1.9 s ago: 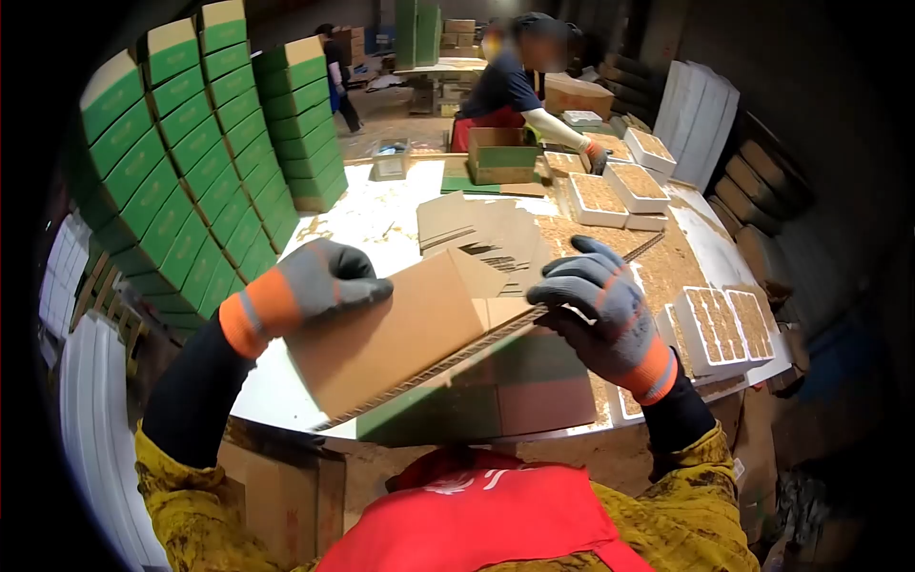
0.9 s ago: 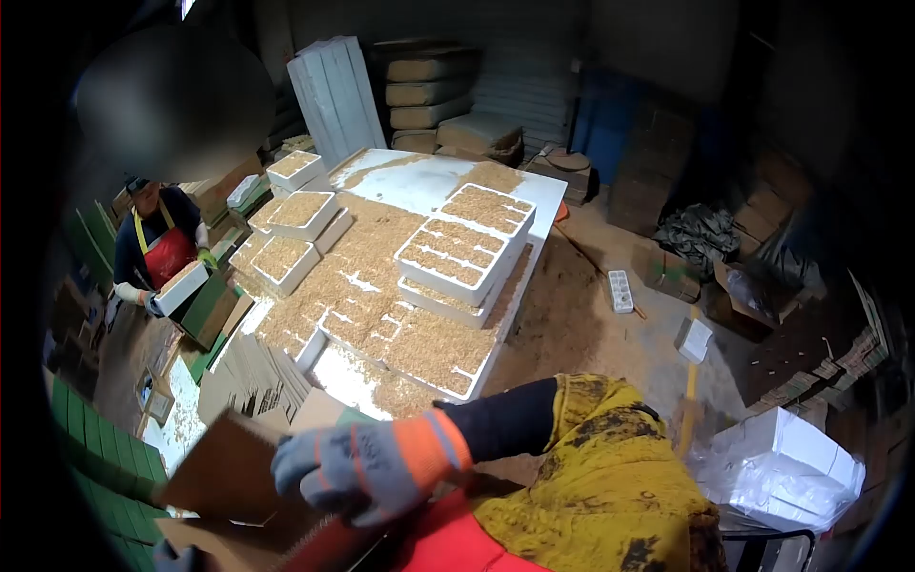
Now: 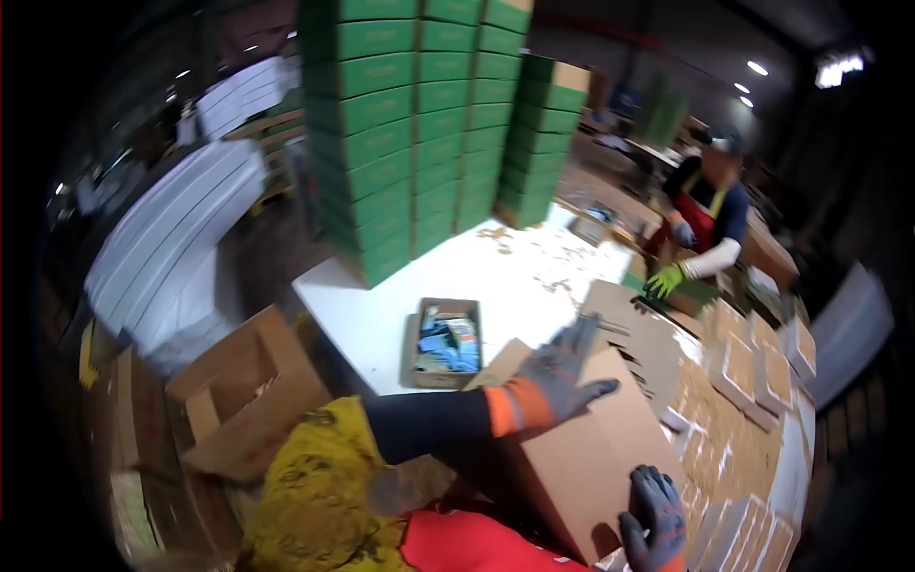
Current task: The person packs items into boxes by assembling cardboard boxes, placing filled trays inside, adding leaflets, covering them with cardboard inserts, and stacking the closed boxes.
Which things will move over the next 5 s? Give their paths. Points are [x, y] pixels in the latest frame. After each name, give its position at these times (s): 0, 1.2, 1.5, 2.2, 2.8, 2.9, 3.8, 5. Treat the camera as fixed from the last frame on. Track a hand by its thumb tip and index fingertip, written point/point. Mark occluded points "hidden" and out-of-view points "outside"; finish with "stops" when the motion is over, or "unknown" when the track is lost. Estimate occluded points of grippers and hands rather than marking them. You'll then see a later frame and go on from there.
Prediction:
green and brown cardboard box: [579, 455] [569, 435] [595, 446] [594, 439] [541, 417] [542, 416] [602, 439] [602, 439]
white foam tray filled with husks: [743, 536] [743, 536] [743, 540] [749, 495] [652, 428] [648, 443] [590, 451] [590, 451]
brown cardboard insert sheet: hidden hidden hidden hidden hidden hidden [655, 371] [735, 420]
left hand: [607, 391]/[584, 331] [542, 370]/[565, 351] [574, 385]/[589, 360] [572, 374]/[584, 349] [561, 369]/[570, 341] [564, 373]/[576, 346] [502, 335]/[499, 321] [469, 298]/[465, 298]
right hand: [628, 514]/[647, 476] [685, 548]/[718, 539] [725, 568]/outside [750, 560]/[754, 546] [715, 499]/[725, 469] [716, 485]/[732, 450] [650, 416]/[653, 402] [756, 435]/[757, 428]

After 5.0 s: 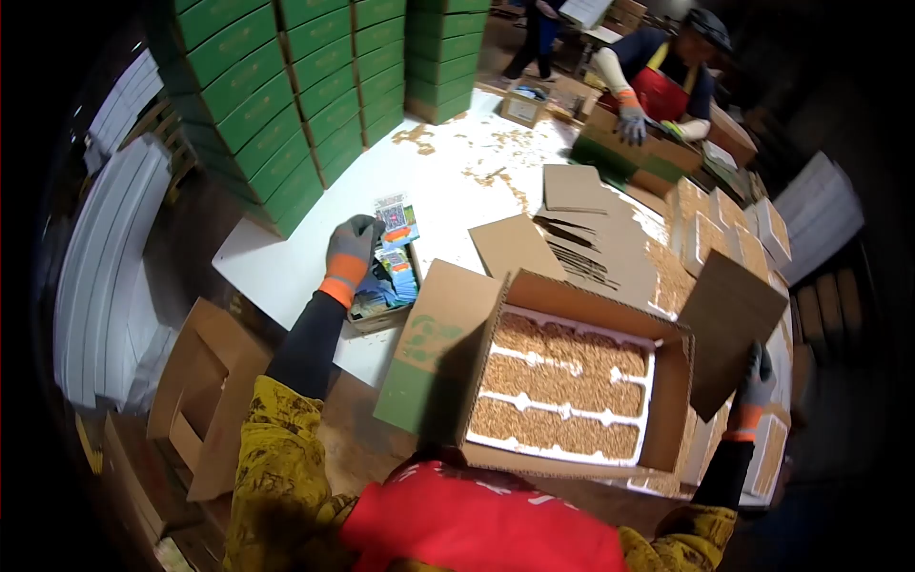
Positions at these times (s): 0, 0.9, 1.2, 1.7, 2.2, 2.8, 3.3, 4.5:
green and brown cardboard box: [575, 383] [575, 383] [575, 383] [575, 383] [575, 383] [575, 383] [575, 382] [553, 399]
small colorful leaflet: [396, 220] [366, 271] [366, 269] [367, 266] [368, 264] [612, 368] hidden hidden
brown cardboard insert sheet: [729, 329] [723, 353] [721, 354] [720, 354] [725, 351] [733, 337] [570, 387] [542, 393]
left hand: [378, 225]/[374, 226] [353, 268]/[355, 274] [374, 266]/[356, 263] [377, 258]/[376, 250] [361, 267]/[353, 262] [549, 376]/[581, 364] [523, 355]/[486, 291] [535, 397]/[489, 324]
right hand: [755, 350]/[754, 339] [745, 371]/[740, 360] [743, 374]/[738, 364] [743, 376]/[738, 365] [747, 376]/[733, 375] [752, 380]/[775, 357] [564, 471]/[543, 444] [614, 409]/[616, 396]

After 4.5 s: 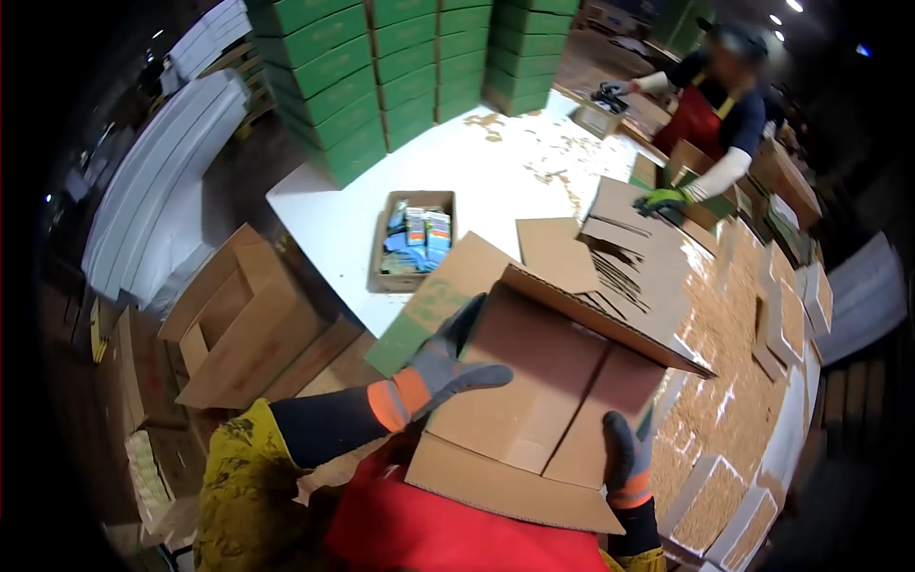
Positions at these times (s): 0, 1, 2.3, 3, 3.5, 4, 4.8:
green and brown cardboard box: [540, 393] [332, 224] stops
green and brown cardboard box: [436, 300] [515, 371] [598, 442] [601, 408] [591, 416] [610, 441] [538, 358]
brown cardboard insert sheet: [536, 389] [322, 222] stops
left hand: [510, 373]/[491, 292] [264, 227]/[265, 220] [582, 374]/[592, 351] [609, 358]/[617, 325] [596, 434]/[644, 354] [634, 446]/[686, 280] [499, 314]/[526, 277]
right hand: [602, 425]/[608, 412] [635, 415]/[667, 414] [655, 487]/[732, 441] outside/[612, 530] [661, 461]/[739, 398] [757, 449]/[721, 428] [688, 533]/[687, 538]

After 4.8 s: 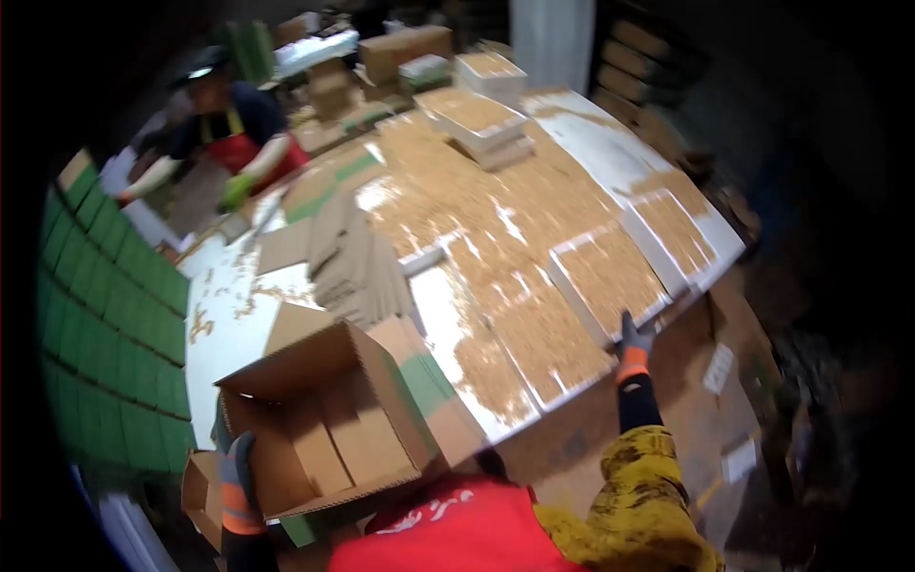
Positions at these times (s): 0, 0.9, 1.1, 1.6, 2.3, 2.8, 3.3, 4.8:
green and brown cardboard box: [326, 422] [335, 410] [319, 415] [334, 418] [334, 418] [334, 418] [324, 416] [169, 423]
white foam tray filled with husks: [608, 279] [552, 292] [406, 324] [338, 411] [357, 425] [357, 425] hidden hidden
small colorful leaflet: hidden hidden hidden hidden [221, 433] [271, 418] hidden hidden
brown cardboard insert sheet: hidden hidden hidden hidden hidden [400, 252] [271, 440] [173, 438]
left hand: [246, 452]/[234, 417] [240, 431]/[225, 399] [220, 439]/[218, 405] [210, 446]/[215, 422] [221, 440]/[223, 444] [262, 458]/[257, 434] [230, 469]/[219, 441] outside/[208, 563]
right hand: [623, 315]/[632, 314] [618, 372]/[620, 337] [489, 411]/[482, 356] [305, 449]/[320, 410] [394, 256]/[402, 252] [414, 238]/[423, 234] [341, 471]/[329, 463] [179, 425]/[180, 417]

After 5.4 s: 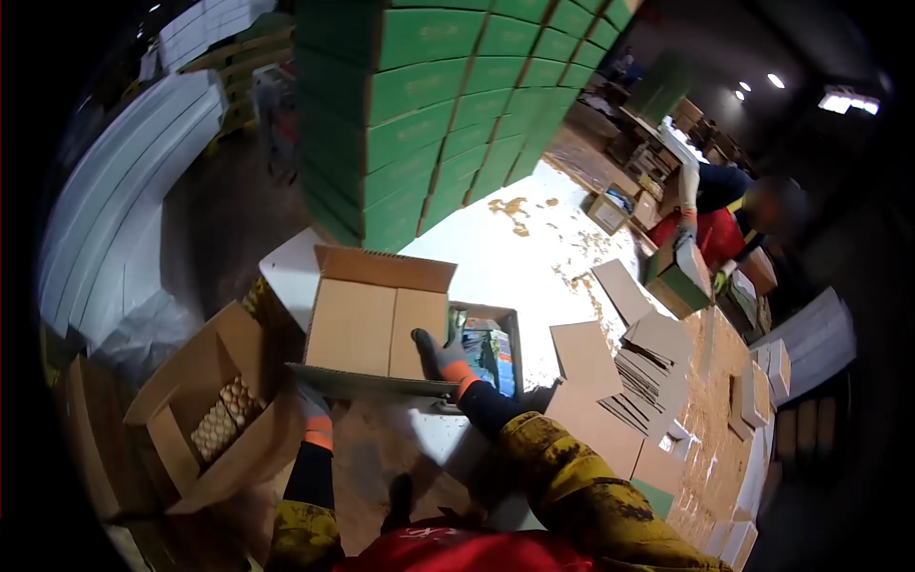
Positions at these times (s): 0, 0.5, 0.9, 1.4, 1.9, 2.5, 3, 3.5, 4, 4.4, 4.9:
green and brown cardboard box: [375, 322] [397, 335] stops
green and brown cardboard box: [608, 450] [616, 489] [653, 491] [719, 538] [735, 524] [706, 523] [710, 509] [686, 516] [693, 509] [636, 501] [665, 506]
left hand: [314, 376]/[303, 368] [562, 464]/[534, 419] [625, 453]/[611, 420] [728, 519]/[724, 508] [748, 487]/[746, 479] [722, 509]/[727, 503] [716, 537]/[711, 516] [701, 504]/[689, 463] [655, 461]/[678, 461] [647, 470]/[654, 455] [682, 478]/[683, 458]
right hand: [414, 335]/[423, 323] [690, 480]/[716, 469] [704, 517]/[707, 507] [762, 542]/[798, 512] outside outside/[709, 571] [721, 526]/[777, 470] [767, 517]/[767, 495] outside/[722, 565] outside [684, 570]/outside

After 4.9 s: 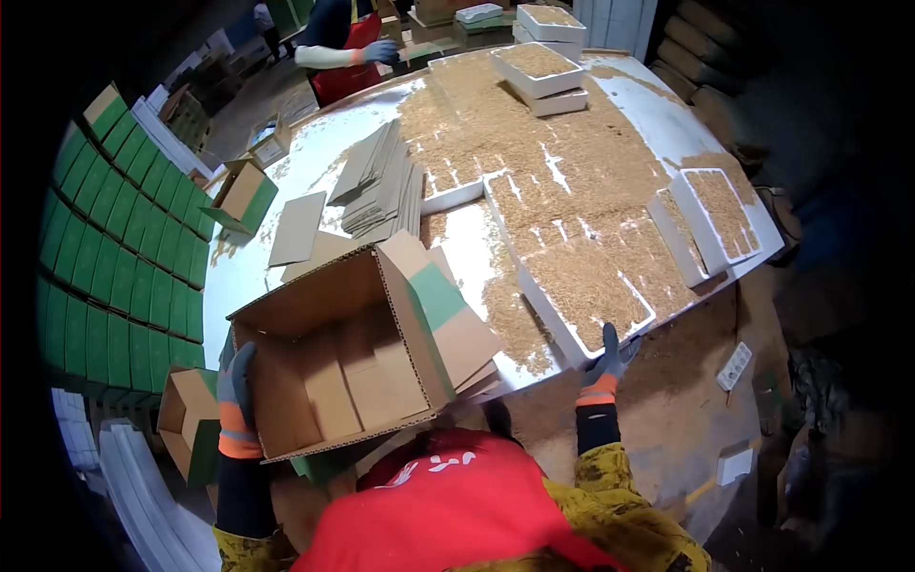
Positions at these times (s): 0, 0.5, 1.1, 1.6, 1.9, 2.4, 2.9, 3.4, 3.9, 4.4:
green and brown cardboard box: [336, 355] [321, 357] [293, 368] [325, 352] stops
white foam tray filled with husks: [586, 296] [388, 282] [275, 347] [310, 372] [357, 356] stops
small colorful leaflet: hidden hidden hidden hidden hidden hidden hidden [224, 364] [219, 368] [300, 386]
brown cardboard insert sheet: hidden hidden hidden hidden hidden hidden [391, 213] [464, 189] [483, 156] [234, 274]
left hand: [249, 352]/[251, 326] [236, 345]/[237, 319] [217, 359]/[215, 334] [223, 360]/[225, 334] [228, 371]/[226, 365] [242, 373]/[241, 372] [235, 370]/[226, 371] [236, 368]/[228, 371] [213, 362]/[216, 367] [265, 399]/[259, 370]
right hand: [608, 328]/[634, 328] [549, 351]/[534, 313] [350, 365]/[341, 319] [325, 362]/[340, 323] [394, 318]/[399, 307] [402, 176]/[400, 174] [411, 220]/[420, 223] [480, 172]/[483, 172] [522, 159]/[530, 144] [296, 283]/[256, 271]

